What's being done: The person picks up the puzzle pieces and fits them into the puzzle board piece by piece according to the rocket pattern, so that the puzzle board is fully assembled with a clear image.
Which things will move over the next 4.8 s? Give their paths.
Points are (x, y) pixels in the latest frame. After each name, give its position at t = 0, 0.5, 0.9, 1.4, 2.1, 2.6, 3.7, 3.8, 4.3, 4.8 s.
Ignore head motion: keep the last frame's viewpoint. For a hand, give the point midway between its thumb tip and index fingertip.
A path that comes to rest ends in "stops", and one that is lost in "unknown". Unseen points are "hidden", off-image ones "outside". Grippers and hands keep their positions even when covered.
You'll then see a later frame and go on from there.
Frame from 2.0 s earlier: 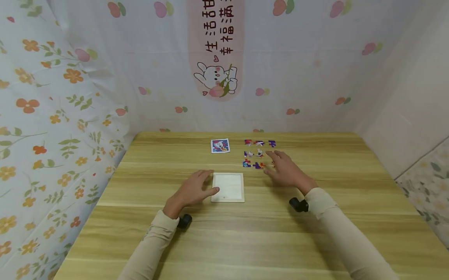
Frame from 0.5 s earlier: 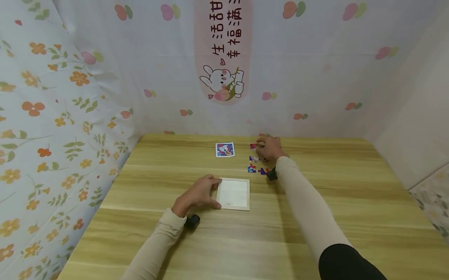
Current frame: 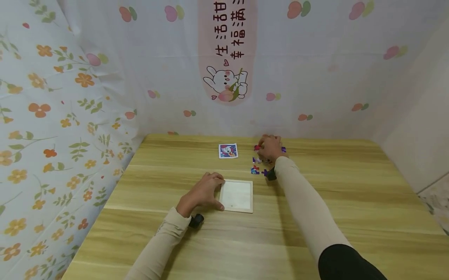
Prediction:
red and pink corner puzzle piece: (257, 148) (255, 151) (255, 153) (256, 151) (240, 170) (235, 178) (229, 184) stops
right hand: (262, 149) (261, 147) (257, 154) (259, 147) (244, 165) (238, 174) (234, 181) stops

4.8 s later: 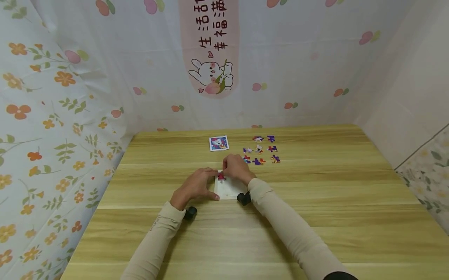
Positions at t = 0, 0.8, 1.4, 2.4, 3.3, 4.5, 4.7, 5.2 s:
purple and white edge puzzle piece: (257, 138) (257, 138) (257, 138) (256, 138) (250, 150) (231, 174) stops
right hand: (226, 174) (234, 159) (265, 139) (261, 138) (256, 147) (235, 170) stops

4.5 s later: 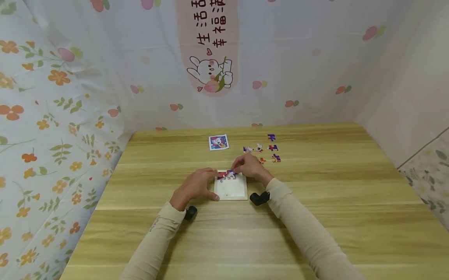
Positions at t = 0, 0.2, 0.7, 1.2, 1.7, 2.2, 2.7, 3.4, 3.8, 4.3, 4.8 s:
right hand: (235, 170) (234, 171) (234, 173) (233, 173) (234, 173) (242, 160) (266, 140) (275, 137) stops

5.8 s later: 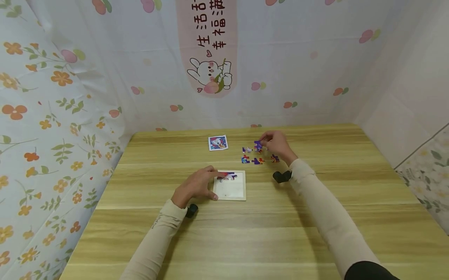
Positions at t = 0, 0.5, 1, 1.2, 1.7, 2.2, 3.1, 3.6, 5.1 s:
dark purple corner puzzle piece: (258, 145) (246, 160) (240, 174) stops
white puzzle piece with purple side: (247, 150) (247, 150) (247, 150) (247, 150) (247, 150) (247, 150) (246, 149) (245, 147) (237, 167)
right hand: (263, 142) (251, 157) (243, 172) (242, 172) (241, 172) (240, 171) (250, 150) (251, 147) (241, 165)

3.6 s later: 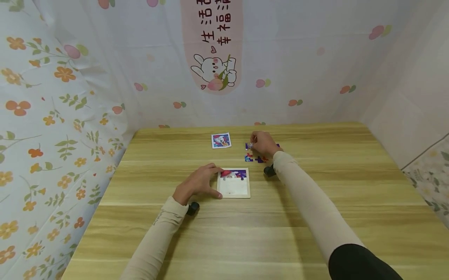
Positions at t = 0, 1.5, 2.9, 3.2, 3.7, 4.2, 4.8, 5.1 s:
white puzzle piece with purple side: (249, 145) (241, 165) (225, 181) stops
right hand: (254, 145) (245, 163) (227, 179) (228, 177) (228, 177) (228, 177) (229, 177) (231, 173)

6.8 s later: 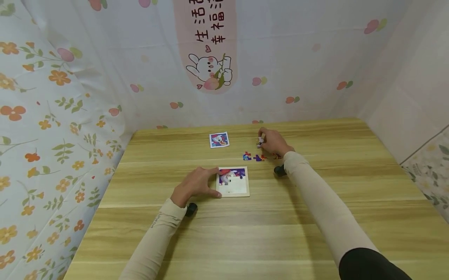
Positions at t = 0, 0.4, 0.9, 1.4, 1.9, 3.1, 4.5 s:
white multicolored center puzzle piece: (260, 142) (261, 145) (258, 151) (257, 156) (248, 162) (232, 179) (233, 179)
right hand: (262, 142) (265, 142) (263, 146) (261, 151) (251, 158) (236, 176) (234, 178)

